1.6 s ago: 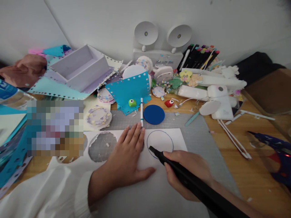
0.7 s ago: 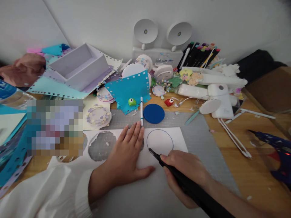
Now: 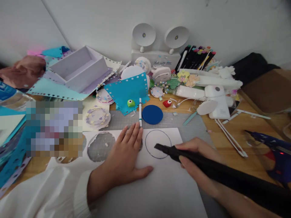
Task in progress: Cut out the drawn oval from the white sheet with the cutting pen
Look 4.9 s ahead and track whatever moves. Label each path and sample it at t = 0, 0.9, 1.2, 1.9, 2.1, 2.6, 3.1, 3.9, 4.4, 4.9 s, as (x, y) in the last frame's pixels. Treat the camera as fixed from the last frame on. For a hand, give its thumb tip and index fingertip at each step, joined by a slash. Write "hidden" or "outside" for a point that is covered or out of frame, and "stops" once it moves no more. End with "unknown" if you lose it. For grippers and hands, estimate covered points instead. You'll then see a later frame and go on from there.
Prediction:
black cutting pen: (218, 174) (200, 180) (198, 184) (184, 180) (185, 180) (191, 185) (195, 177) (201, 164) (199, 168) (183, 178)
white sheet with oval cutouts: (129, 176) (137, 183) (136, 178) stops
left hand: (153, 169)/(144, 130) (161, 173)/(150, 134) stops
right hand: (178, 154)/(175, 151) (166, 155)/(167, 148) (167, 157)/(164, 151) (164, 161)/(160, 154) (164, 162)/(160, 156) (167, 168)/(163, 162) unknown

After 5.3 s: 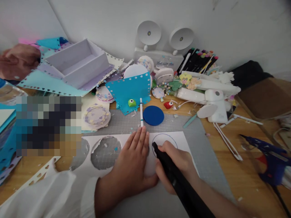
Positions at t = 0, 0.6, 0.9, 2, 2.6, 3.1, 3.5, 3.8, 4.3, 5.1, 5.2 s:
black cutting pen: (180, 183) (279, 179) (223, 146) (217, 154) (220, 159) (224, 160) (243, 168) (235, 170) (229, 182) (241, 153) (232, 151)
white sheet with oval cutouts: (134, 179) (133, 188) (117, 194) (120, 176) stops
left hand: (159, 174)/(150, 135) (159, 181)/(152, 138) (152, 187)/(157, 152) (164, 188)/(167, 153) (166, 190)/(167, 152) (165, 189)/(166, 151) (163, 187)/(166, 151) (163, 188)/(166, 151) (163, 187)/(166, 151) (160, 188)/(170, 158) (165, 194)/(174, 164)
right hand: (159, 160)/(159, 158) (202, 149)/(202, 140) (191, 139)/(187, 129) (183, 147)/(174, 142) (182, 148)/(173, 144) (187, 150)/(177, 145) (192, 151)/(185, 145) (188, 152)/(181, 147) (184, 157)/(180, 152) (193, 143)/(192, 138) (186, 143)/(184, 139)

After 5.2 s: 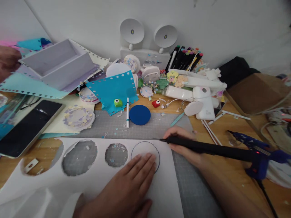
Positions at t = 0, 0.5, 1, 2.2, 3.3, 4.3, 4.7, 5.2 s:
black cutting pen: (210, 149) (194, 143) (195, 148) hidden (189, 141) (185, 134) stops
right hand: (169, 143)/(167, 139) (164, 143)/(158, 141) (162, 145)/(154, 146) unknown

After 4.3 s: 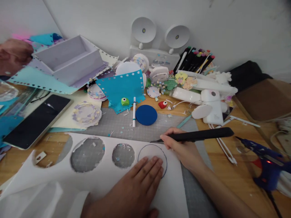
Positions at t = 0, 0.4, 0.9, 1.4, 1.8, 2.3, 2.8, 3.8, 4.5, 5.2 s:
black cutting pen: (194, 136) (191, 136) (191, 136) (194, 142) (200, 137) (208, 130) (182, 124) (184, 128) (179, 125) (180, 130)
right hand: (161, 135)/(165, 140) (158, 137)/(163, 142) (159, 138)/(162, 142) (158, 144)/(160, 145) (162, 138)/(168, 143) (174, 126)/(177, 127) (156, 131)/(160, 135) (153, 137)/(158, 141) (152, 135)/(155, 138) (150, 140)/(154, 141)

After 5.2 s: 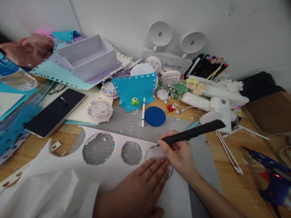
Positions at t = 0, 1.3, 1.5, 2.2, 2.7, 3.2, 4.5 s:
black cutting pen: (191, 134) (186, 130) (183, 130) (184, 128) (185, 132) (182, 132) (173, 129)
white sheet with oval cutouts: (114, 177) (115, 177) (114, 177) (111, 179) (103, 194) (99, 193) (97, 175)
left hand: (168, 210)/(171, 172) (168, 209)/(170, 172) (167, 210)/(170, 172) (167, 212)/(170, 174) outside/(169, 179) outside/(164, 179) (142, 192)/(149, 180)
right hand: (159, 140)/(163, 142) (163, 138)/(169, 132) (160, 140)/(168, 135) (163, 137)/(167, 133) (166, 135)/(171, 134) (163, 134)/(168, 133) (148, 137)/(155, 135)

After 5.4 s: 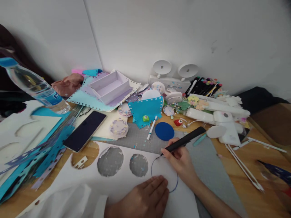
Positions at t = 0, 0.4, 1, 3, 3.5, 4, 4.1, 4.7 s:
black cutting pen: (183, 142) (182, 146) (178, 146) (197, 163) (183, 183) (205, 177) (203, 174) (209, 170)
white sheet with oval cutouts: (121, 187) (122, 188) (123, 186) (130, 181) stops
left hand: (165, 204)/(169, 192) (165, 204)/(169, 193) (164, 204)/(168, 193) (171, 197)/(175, 179) (172, 195)/(175, 179) (169, 198)/(174, 180) stops
right hand: (164, 148)/(170, 147) (163, 156)/(167, 153) (159, 158)/(162, 154) (163, 153)/(170, 156) (163, 161)/(166, 168) (175, 153)/(175, 149) (174, 151)/(174, 146) (178, 149)/(178, 147)

